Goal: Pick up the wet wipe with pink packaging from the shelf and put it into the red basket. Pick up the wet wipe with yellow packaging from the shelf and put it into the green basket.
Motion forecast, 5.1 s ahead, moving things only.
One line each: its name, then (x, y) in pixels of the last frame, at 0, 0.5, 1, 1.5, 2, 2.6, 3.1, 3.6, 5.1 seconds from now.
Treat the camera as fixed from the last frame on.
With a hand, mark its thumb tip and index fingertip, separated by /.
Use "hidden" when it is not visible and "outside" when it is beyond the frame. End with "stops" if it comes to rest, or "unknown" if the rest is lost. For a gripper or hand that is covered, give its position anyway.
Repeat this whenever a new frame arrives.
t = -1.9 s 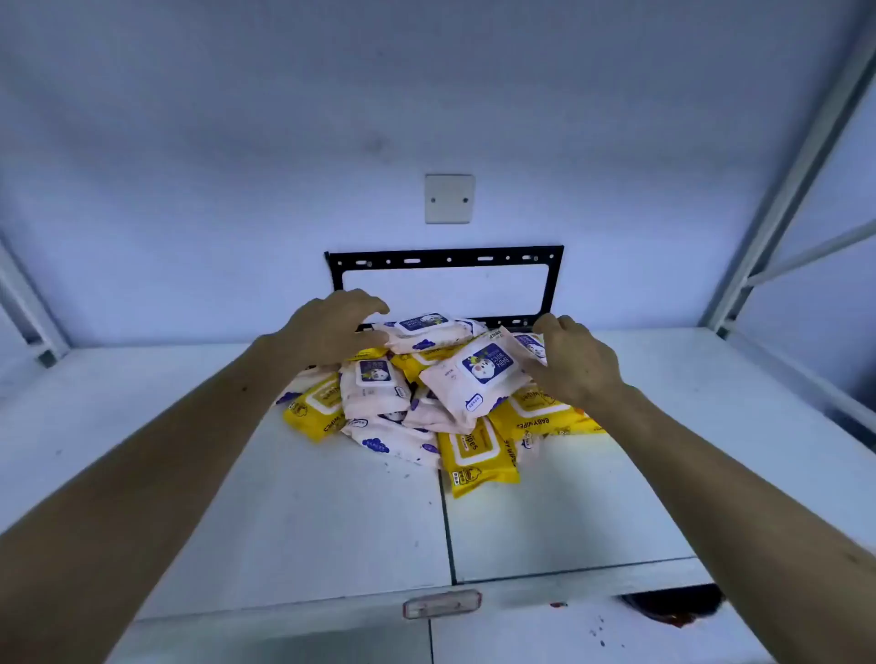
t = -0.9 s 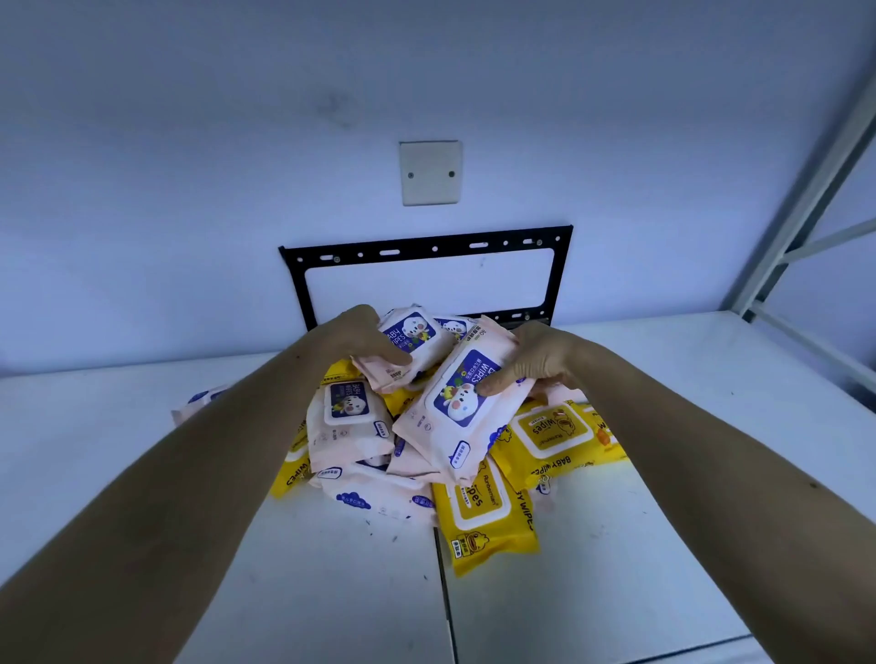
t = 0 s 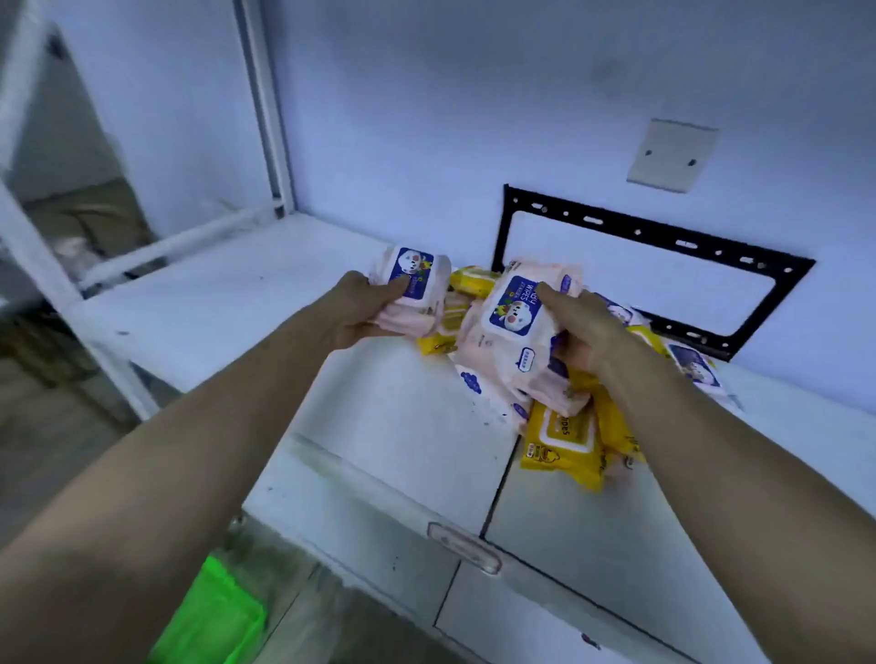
pink wet wipe pack: (411, 288) outside outside outside outside outside stops
pink wet wipe pack: (523, 322) (86, 460) outside outside outside outside stops
yellow wet wipe pack: hidden hidden hidden hidden hidden hidden hidden (519, 411) (615, 352)
left hand: (410, 283)/(411, 295) outside outside outside outside outside outside (91, 444)/(94, 408) unknown
right hand: (532, 289)/(527, 291) (60, 463)/(82, 433) outside outside outside outside outside (261, 483)/(266, 441) (630, 386)/(618, 324)

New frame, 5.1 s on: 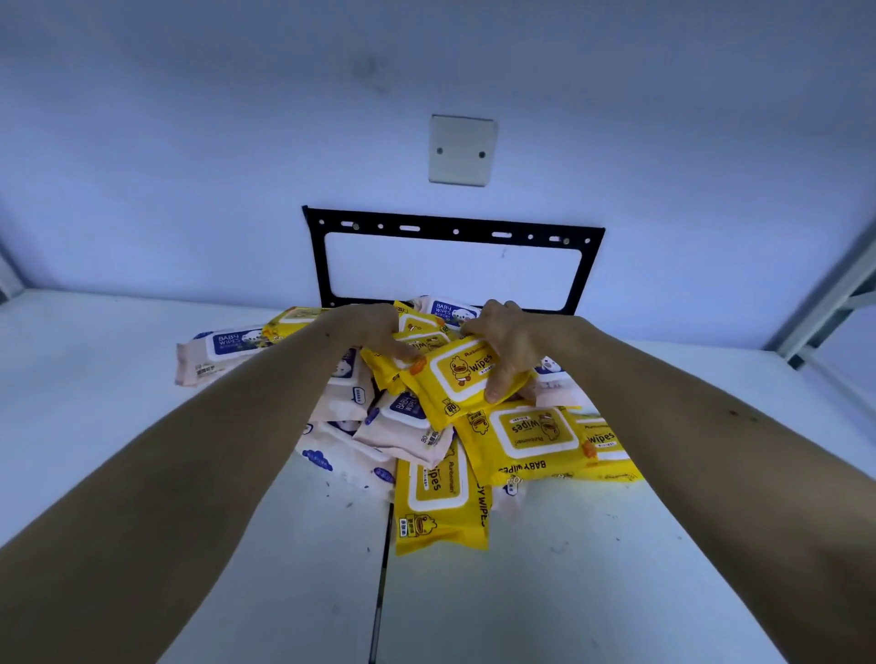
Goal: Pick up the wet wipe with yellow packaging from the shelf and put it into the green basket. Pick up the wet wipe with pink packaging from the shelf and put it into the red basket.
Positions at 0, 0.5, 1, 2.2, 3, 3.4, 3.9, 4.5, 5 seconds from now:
yellow wet wipe pack: hidden hidden (188, 352) outside outside outside outside stops
yellow wet wipe pack: (463, 375) (465, 371) (352, 350) outside outside outside outside stops
right hand: (490, 400)/(462, 334) (493, 394)/(476, 331) (361, 366)/(369, 349) outside outside outside outside outside (210, 528)/(206, 465)

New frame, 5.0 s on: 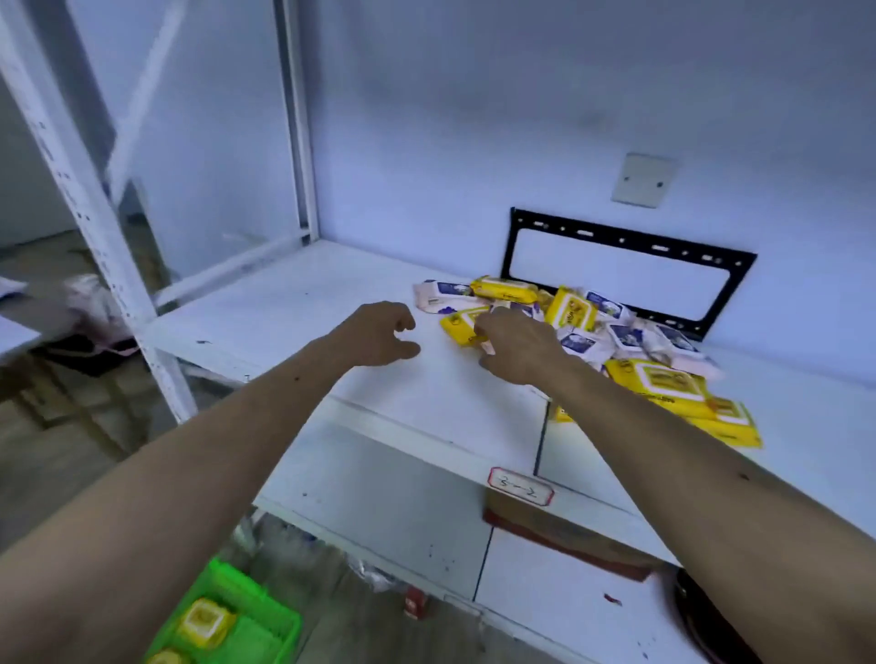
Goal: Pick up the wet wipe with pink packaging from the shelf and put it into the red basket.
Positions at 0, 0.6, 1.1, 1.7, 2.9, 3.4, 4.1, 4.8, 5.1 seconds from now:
pink wet wipe pack: (583, 348) (583, 348) (583, 348) (588, 345) (474, 323) (150, 539) outside outside outside
pink wet wipe pack: (679, 349) (679, 349) (679, 349) (673, 340) (539, 276) (235, 396) outside outside outside
left hand: (417, 347)/(410, 326) (571, 333)/(566, 320) (594, 346)/(565, 328) (598, 349)/(563, 324) (489, 318)/(476, 311) (180, 517)/(159, 510) outside outside outside
right hand: (482, 354)/(479, 327) (633, 342)/(648, 333) (665, 344)/(688, 345) (647, 346)/(681, 347) (537, 295)/(553, 283) (229, 396)/(239, 391) outside outside outside

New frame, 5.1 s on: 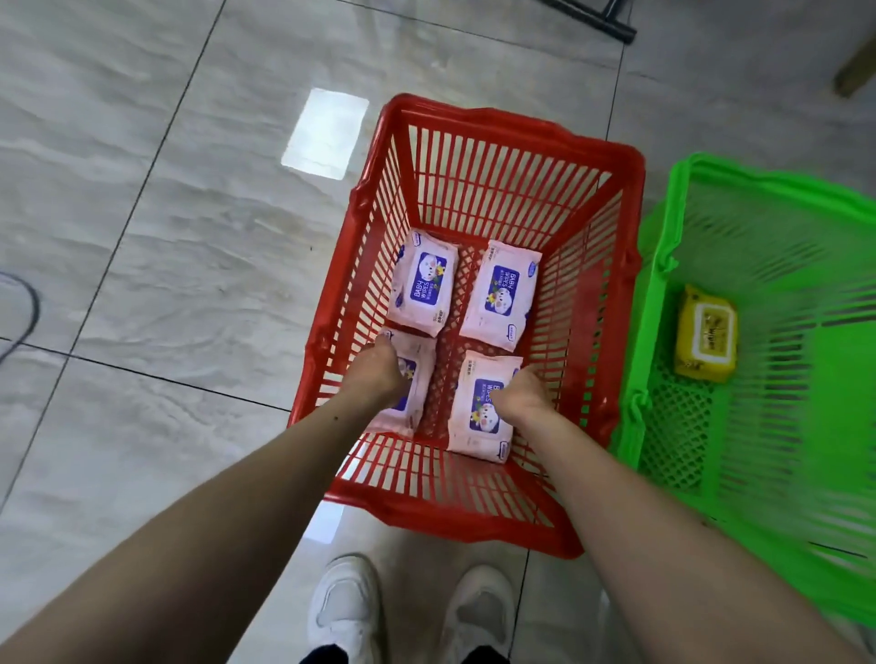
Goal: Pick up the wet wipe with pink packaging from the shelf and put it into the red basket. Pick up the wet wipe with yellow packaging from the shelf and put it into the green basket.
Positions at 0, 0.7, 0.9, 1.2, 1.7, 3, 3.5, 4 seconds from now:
left hand: (406, 382)/(393, 344) (687, 83)/(609, 81) unknown
right hand: (503, 398)/(527, 377) outside unknown

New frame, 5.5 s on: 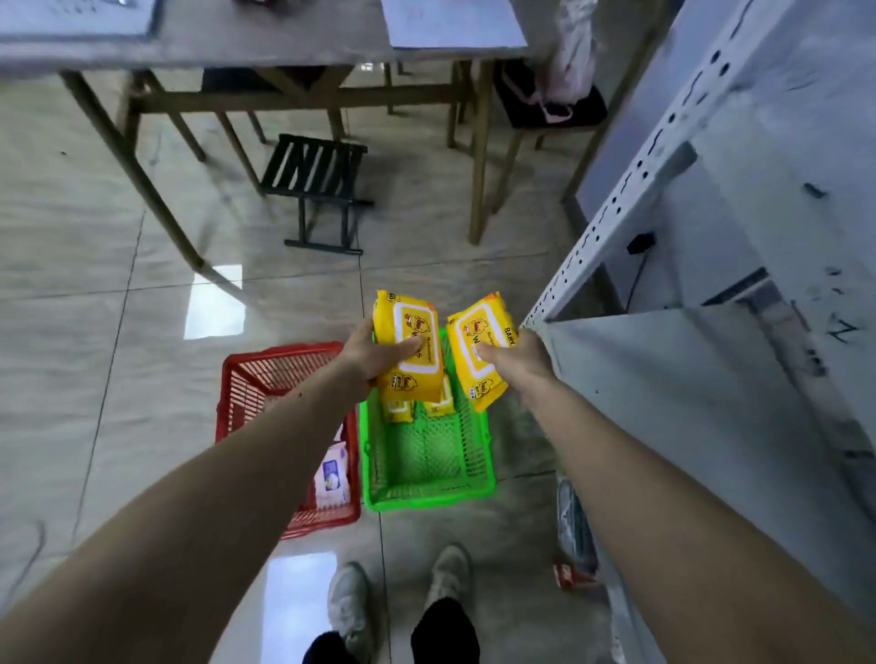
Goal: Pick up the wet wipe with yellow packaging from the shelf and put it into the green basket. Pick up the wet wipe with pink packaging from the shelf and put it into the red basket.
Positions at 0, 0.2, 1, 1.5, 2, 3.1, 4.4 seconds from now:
yellow wet wipe pack: (408, 345) (400, 378) (402, 453) stops
yellow wet wipe pack: (485, 349) (467, 376) (446, 450) stops
left hand: (421, 348)/(406, 333) (410, 378)/(396, 373) (396, 455)/(390, 452) (398, 433)/(393, 431) (467, 332)/(452, 315) outside outside
right hand: (474, 345)/(490, 344) (463, 369)/(473, 371) (454, 456)/(458, 451) (467, 446)/(460, 433) (560, 393)/(551, 376) unknown

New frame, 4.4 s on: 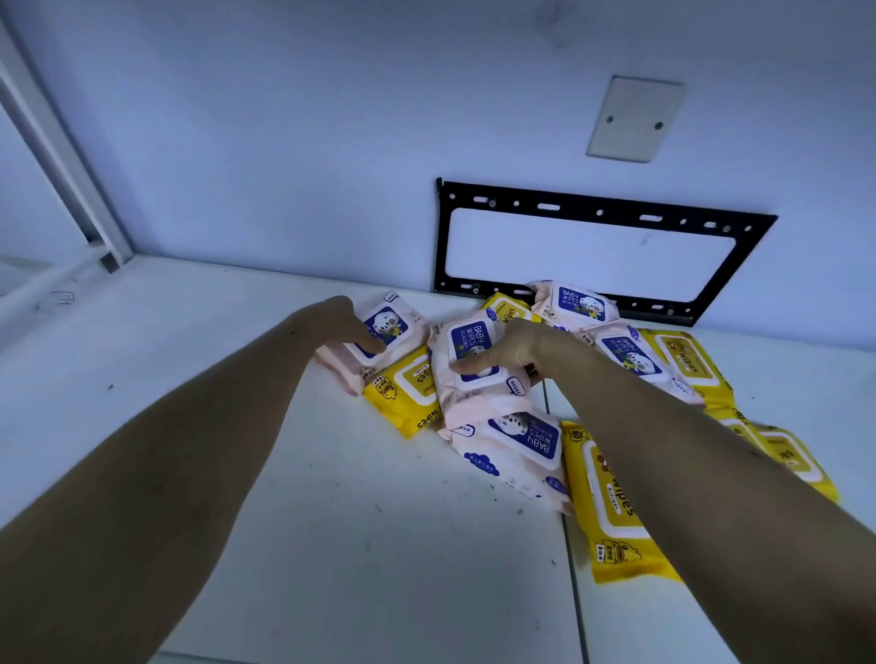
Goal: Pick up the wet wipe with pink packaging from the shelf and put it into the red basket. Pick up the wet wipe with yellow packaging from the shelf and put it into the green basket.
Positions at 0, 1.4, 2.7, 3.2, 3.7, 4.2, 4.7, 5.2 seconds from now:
pink wet wipe pack: (374, 340) hidden outside outside outside outside hidden hidden
pink wet wipe pack: (475, 359) outside outside outside outside outside hidden hidden
right hand: (452, 372)/(476, 360) outside outside outside outside outside outside/(497, 593) (685, 494)/(696, 437)

